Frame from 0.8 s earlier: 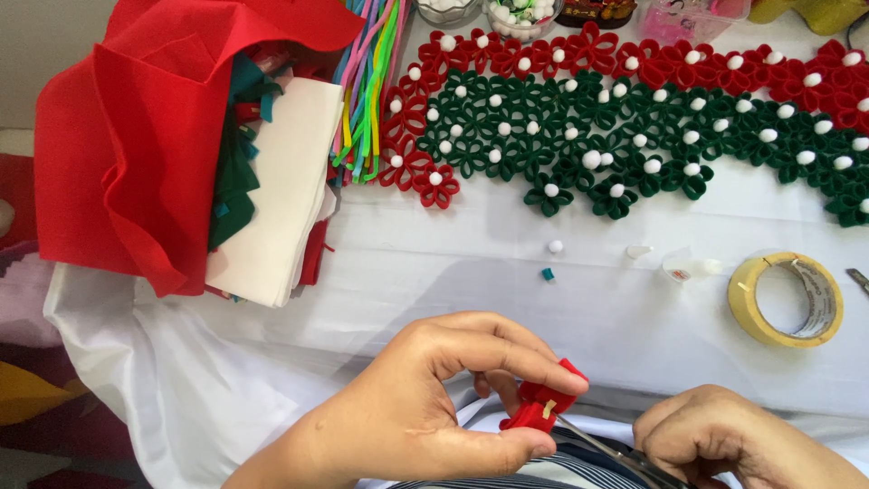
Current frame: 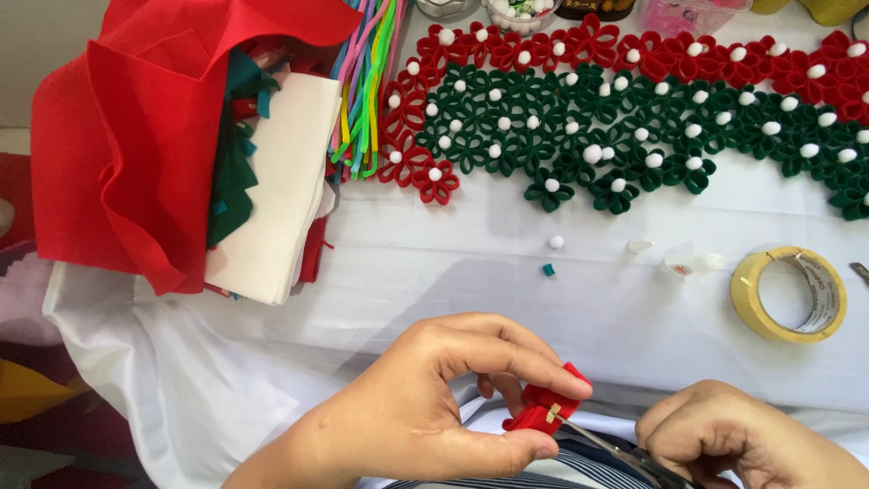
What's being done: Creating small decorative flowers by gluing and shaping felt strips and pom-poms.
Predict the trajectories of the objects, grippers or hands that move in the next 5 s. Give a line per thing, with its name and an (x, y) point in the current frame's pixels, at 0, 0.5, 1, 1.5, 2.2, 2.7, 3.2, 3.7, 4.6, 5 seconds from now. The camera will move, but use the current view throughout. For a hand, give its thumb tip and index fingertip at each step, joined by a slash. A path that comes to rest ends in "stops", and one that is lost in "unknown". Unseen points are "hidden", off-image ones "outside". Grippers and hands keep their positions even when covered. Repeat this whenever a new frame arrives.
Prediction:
red felt flower: (549, 402) (548, 399) (550, 366) (546, 335) (539, 320) (538, 318) (543, 331) (552, 333) (561, 339) (567, 343)
black-handled scissors: (625, 455) (624, 452) (612, 352) (611, 327) (617, 321) (624, 312) stops
small teal felt piece: (549, 270) (549, 270) (549, 270) (549, 270) (547, 267) (586, 345) (533, 351) (528, 350) (542, 349) (560, 356)
left hand: (544, 453)/(578, 399) (542, 448)/(577, 395) (529, 419)/(541, 329) (528, 383)/(537, 277) (527, 370)/(526, 266) (524, 369)/(526, 268) (530, 383)/(533, 277) (536, 383)/(546, 285) (542, 378)/(527, 280) (545, 378)/(533, 287)
right hand: (687, 488)/(732, 478) (693, 483)/(733, 476) (631, 380)/(667, 356) (600, 327)/(605, 294) (553, 304)/(557, 256) (596, 371)/(611, 322) (560, 376)/(557, 329) (565, 368)/(587, 273) (580, 381)/(593, 335) (587, 378)/(616, 349)

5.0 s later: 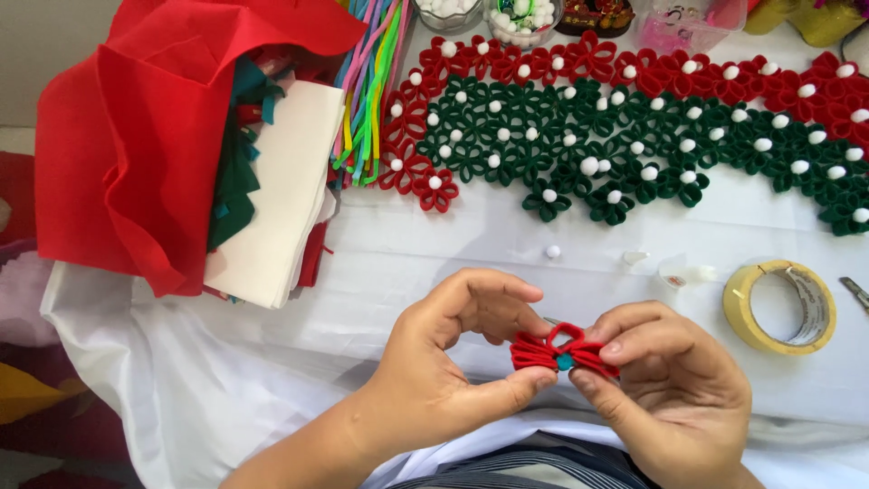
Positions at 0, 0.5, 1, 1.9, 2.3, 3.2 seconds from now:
small teal felt piece: (565, 361) (572, 372) (573, 375) (597, 372) (593, 366) (579, 370)
left hand: (544, 385)/(534, 296) (542, 390)/(541, 305) (543, 386)/(537, 317) (561, 380)/(544, 345) (551, 384)/(553, 365) (553, 382)/(541, 358)
right hand: (584, 386)/(612, 358) (576, 398)/(607, 367) (577, 400)/(596, 368) (587, 399)/(621, 373) (591, 407)/(611, 373) (586, 408)/(600, 387)

